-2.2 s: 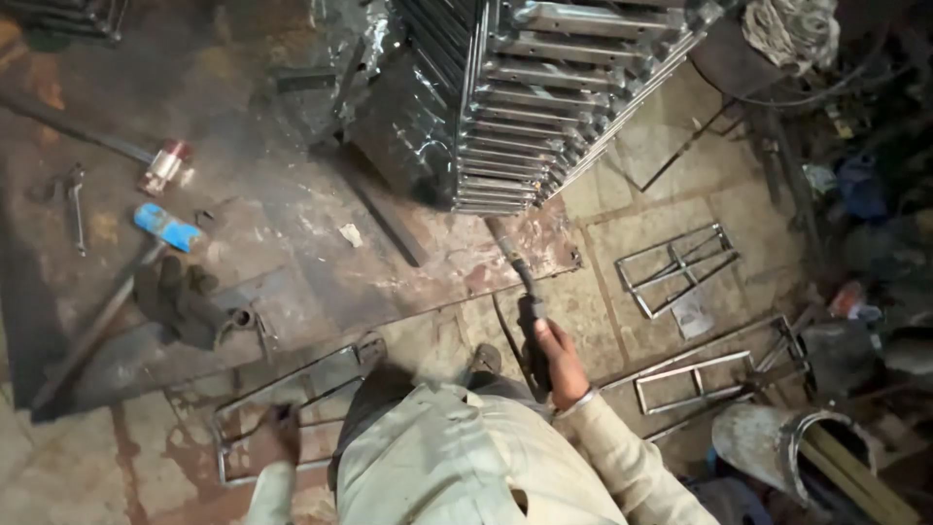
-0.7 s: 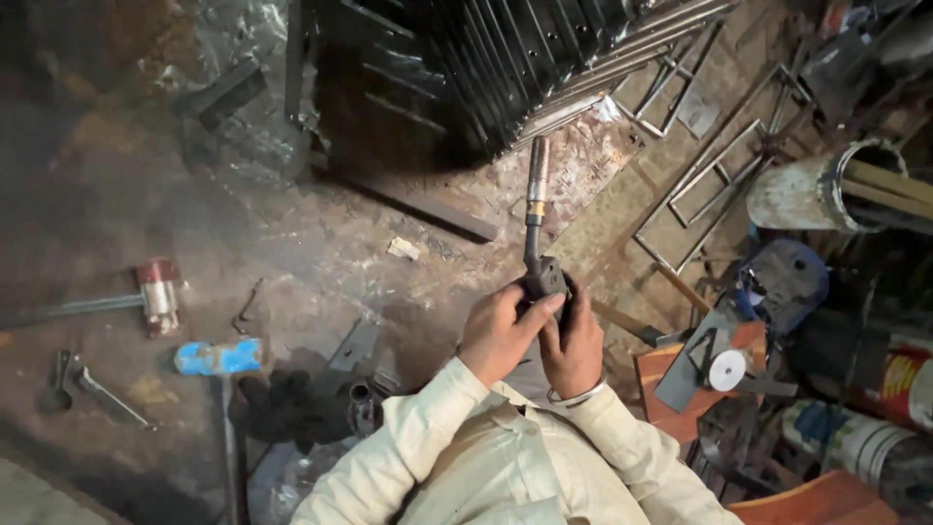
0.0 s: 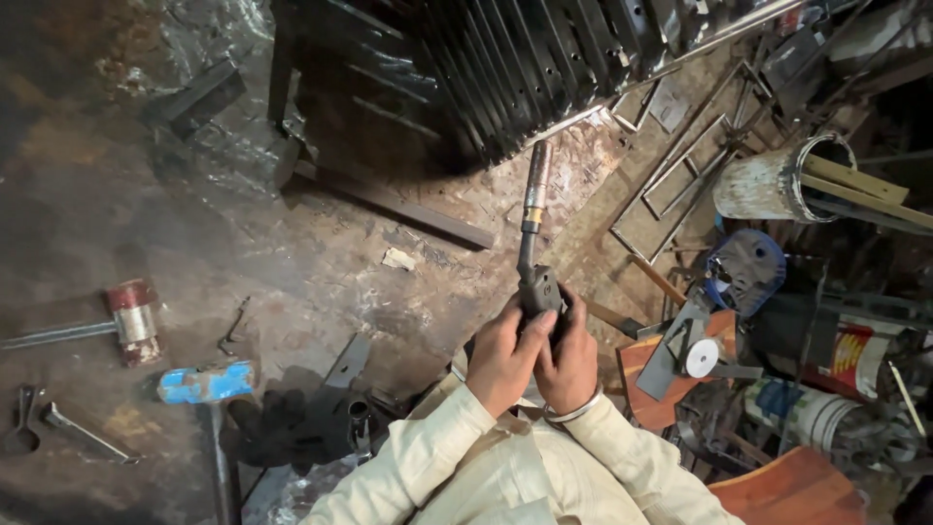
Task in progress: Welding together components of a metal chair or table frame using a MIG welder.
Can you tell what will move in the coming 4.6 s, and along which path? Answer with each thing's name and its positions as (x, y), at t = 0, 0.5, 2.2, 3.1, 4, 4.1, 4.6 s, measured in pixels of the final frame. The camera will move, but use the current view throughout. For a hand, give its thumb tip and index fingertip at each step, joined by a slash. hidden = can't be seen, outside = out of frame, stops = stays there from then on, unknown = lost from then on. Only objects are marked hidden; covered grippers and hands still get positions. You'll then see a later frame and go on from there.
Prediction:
MIG welding torch: (526, 260) (525, 257) (528, 269) (526, 283) (532, 286) (532, 286) (540, 283)
left hand: (549, 317)/(542, 306) (548, 314)/(542, 311) (547, 318)/(542, 303) (552, 340)/(548, 330) (556, 345)/(551, 333) (555, 346)/(550, 334) (562, 344)/(557, 326)

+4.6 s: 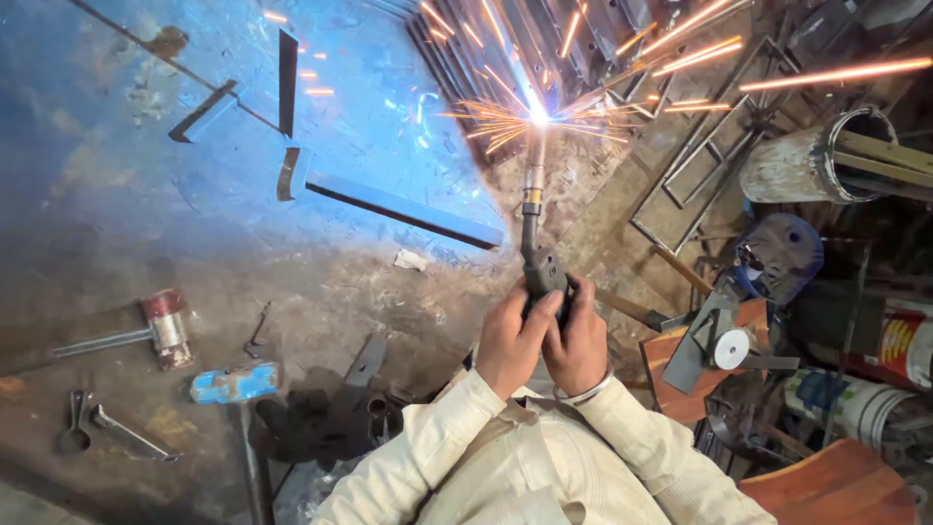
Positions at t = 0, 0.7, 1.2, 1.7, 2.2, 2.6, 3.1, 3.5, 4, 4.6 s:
left hand: (553, 297)/(551, 282) (555, 296)/(552, 286) (552, 294)/(554, 283) (547, 292)/(546, 287) (549, 295)/(548, 282) (547, 297)/(540, 261) (545, 298)/(544, 275) (544, 300)/(543, 294) (545, 300)/(546, 291) (546, 300)/(545, 285)

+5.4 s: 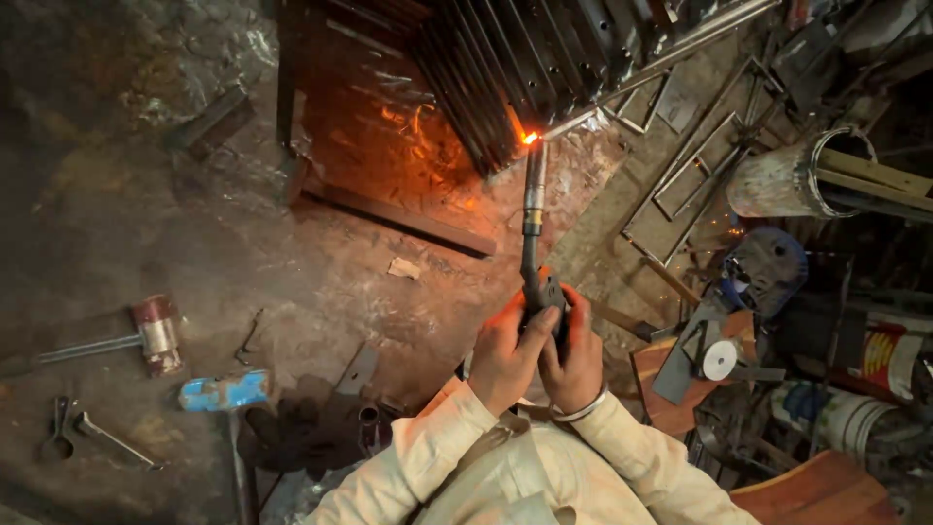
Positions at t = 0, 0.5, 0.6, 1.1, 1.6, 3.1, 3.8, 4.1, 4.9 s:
left hand: (552, 311)/(545, 275) (554, 309)/(547, 271) (553, 310)/(548, 278) (549, 308)/(549, 283) (549, 308)/(547, 290) (542, 309)/(545, 296) (546, 311)/(544, 291) (544, 315)/(541, 291) (551, 318)/(549, 299)

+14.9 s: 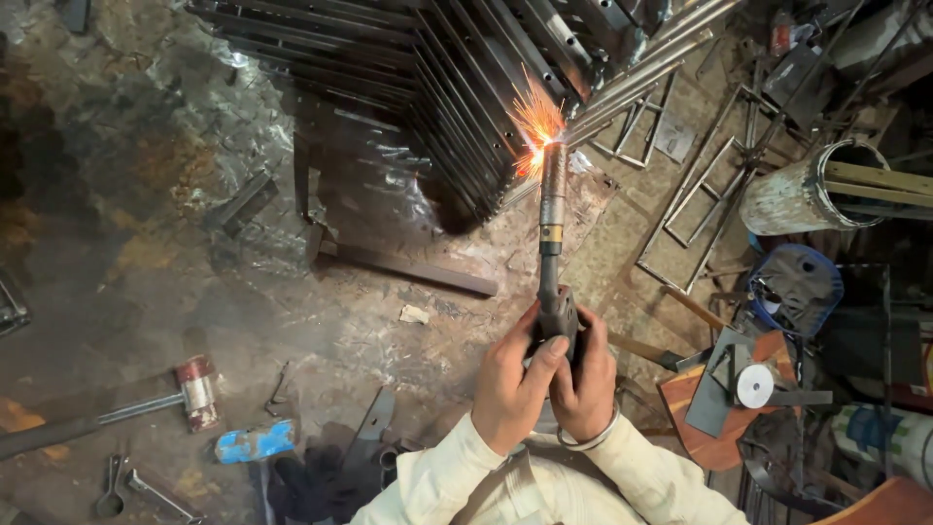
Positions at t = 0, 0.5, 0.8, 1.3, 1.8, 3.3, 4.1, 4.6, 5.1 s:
MIG welding torch: (548, 279) (547, 275) (545, 274) (542, 273) (544, 274) (545, 275) (542, 251) (548, 245) (546, 243)
left hand: (561, 340)/(551, 301) (558, 339)/(554, 303) (557, 339)/(555, 298) (556, 335)/(549, 300) (556, 334)/(554, 311) (557, 334)/(552, 306) (560, 332)/(535, 278) (557, 324)/(546, 302) (555, 327)/(536, 273)
right hand: (555, 346)/(575, 306) (552, 346)/(574, 303) (552, 345)/(574, 301) (551, 342)/(570, 301) (549, 342)/(567, 300) (550, 341)/(565, 299) (550, 330)/(567, 283) (551, 320)/(568, 280) (544, 319)/(565, 281)

